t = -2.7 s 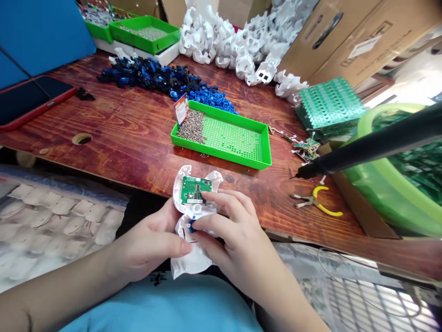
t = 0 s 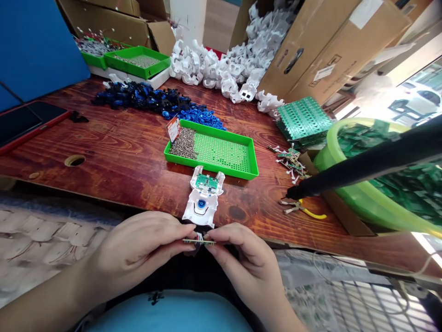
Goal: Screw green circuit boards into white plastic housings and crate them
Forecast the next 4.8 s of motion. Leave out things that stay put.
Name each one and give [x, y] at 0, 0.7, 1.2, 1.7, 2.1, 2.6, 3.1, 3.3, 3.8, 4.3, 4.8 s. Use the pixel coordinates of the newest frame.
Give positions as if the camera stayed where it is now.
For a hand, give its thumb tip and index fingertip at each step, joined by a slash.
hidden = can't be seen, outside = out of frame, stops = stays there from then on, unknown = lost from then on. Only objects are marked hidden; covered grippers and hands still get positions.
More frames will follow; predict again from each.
small green circuit board with wires: [198, 242] [197, 220] [215, 207] [228, 197] [236, 191] [221, 216] [211, 242] [211, 246] [212, 248] [206, 241] [204, 241]
small black plastic bracket: hidden hidden hidden hidden hidden [192, 243] [202, 245] [200, 242] [205, 250] [202, 250] [200, 248]
left hand: [182, 242]/[206, 228] [191, 225]/[204, 211] [163, 101]/[160, 96] [168, 106]/[165, 101] [155, 103]/[153, 99] [197, 250]/[192, 240] [206, 253]/[211, 246] [207, 251]/[212, 245] [209, 255]/[212, 250] [201, 242]/[205, 235] [197, 242]/[200, 234]
right hand: [212, 248]/[209, 240] [225, 230]/[211, 221] unknown

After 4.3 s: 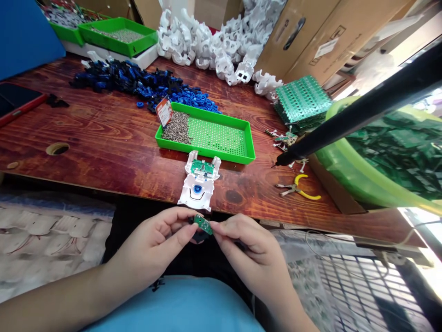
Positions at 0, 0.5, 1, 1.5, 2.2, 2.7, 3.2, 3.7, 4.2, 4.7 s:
small green circuit board with wires: [203, 224] [200, 224] [199, 222] [201, 222] [199, 227] [199, 240] [206, 257] [201, 268] [203, 274] [204, 271]
small black plastic bracket: [199, 232] [196, 230] [196, 230] [197, 233] [196, 235] [189, 244] [196, 270] [191, 275] stops
left hand: [198, 225]/[202, 218] [193, 225]/[197, 218] [193, 221]/[196, 218] [196, 222]/[199, 220] [198, 230]/[205, 222] [185, 250]/[204, 230] [181, 269]/[214, 253] [173, 273]/[201, 259] [180, 278]/[216, 266] [175, 271]/[212, 269]
right hand: [220, 235]/[207, 231] [218, 235]/[204, 227] [200, 249]/[206, 225] [197, 248]/[208, 225] [200, 246]/[200, 224] [208, 248]/[210, 237] [205, 266]/[211, 262] [220, 264]/[217, 256] [209, 285]/[204, 283] [214, 279]/[228, 255]

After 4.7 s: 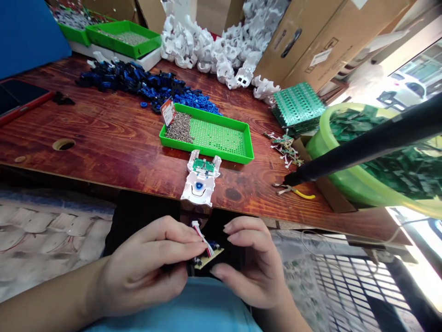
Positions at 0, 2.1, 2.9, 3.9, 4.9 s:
white plastic housing with green board: [201, 179] [201, 181] [200, 187] [200, 201] [199, 201]
small green circuit board with wires: [208, 256] [211, 172] [197, 196] [191, 220] [190, 221]
small black plastic bracket: [198, 262] [210, 178] [198, 202] [192, 226] [192, 227]
left hand: [179, 259]/[216, 251] [197, 189]/[200, 178] [200, 195]/[195, 188] [186, 223]/[180, 210] [188, 225]/[195, 200]
right hand: [216, 266]/[229, 242] [211, 186]/[215, 171] [207, 200]/[199, 193] [207, 226]/[203, 216] [206, 222]/[204, 214]

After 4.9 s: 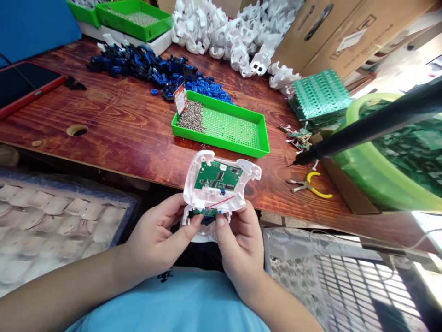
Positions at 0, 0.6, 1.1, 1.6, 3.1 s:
white plastic housing with green board: [214, 194] [221, 196] [226, 197] [230, 202] [212, 196]
small green circuit board with wires: [205, 213] [214, 218] [215, 217] [221, 224] [206, 210]
left hand: [202, 217]/[211, 192] [196, 226]/[215, 198] [201, 223]/[219, 195] [202, 227]/[228, 204] [209, 211]/[213, 189]
right hand: [221, 216]/[220, 207] [200, 222]/[207, 203] [201, 222]/[210, 206] [203, 229]/[211, 216] [220, 219]/[215, 200]

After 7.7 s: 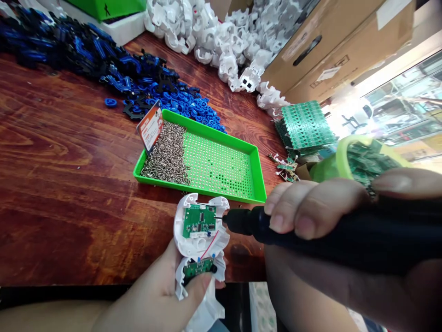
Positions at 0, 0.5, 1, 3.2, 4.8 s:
small green circuit board with wires: [198, 267] [202, 262] [200, 259] [198, 258] [194, 258]
small black plastic bracket: [207, 271] [203, 271] [201, 268] [201, 266] [195, 269]
black electric screwdriver: hidden [354, 151] [340, 156] [363, 184] hidden
left hand: [214, 264]/[207, 247] [225, 271]/[216, 242] [219, 267]/[217, 240] [218, 273]/[215, 241] [210, 292]/[217, 234]

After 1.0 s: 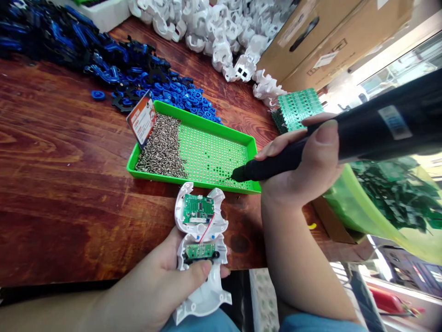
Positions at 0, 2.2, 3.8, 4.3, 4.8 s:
white plastic housing with green board: [201, 247] [200, 244] [195, 243] [191, 245] [201, 249]
small green circuit board with wires: [200, 250] [198, 249] [194, 249] [189, 250] [201, 253]
small black plastic bracket: [202, 258] [201, 257] [195, 259] [191, 259] [201, 263]
black electric screwdriver: [338, 138] [361, 166] hidden hidden [377, 150]
left hand: [218, 256]/[217, 231] [218, 262]/[214, 232] [210, 280]/[216, 225] [208, 270]/[214, 226] [222, 272]/[221, 246]
right hand: [316, 125]/[307, 124] outside/[390, 131] unknown

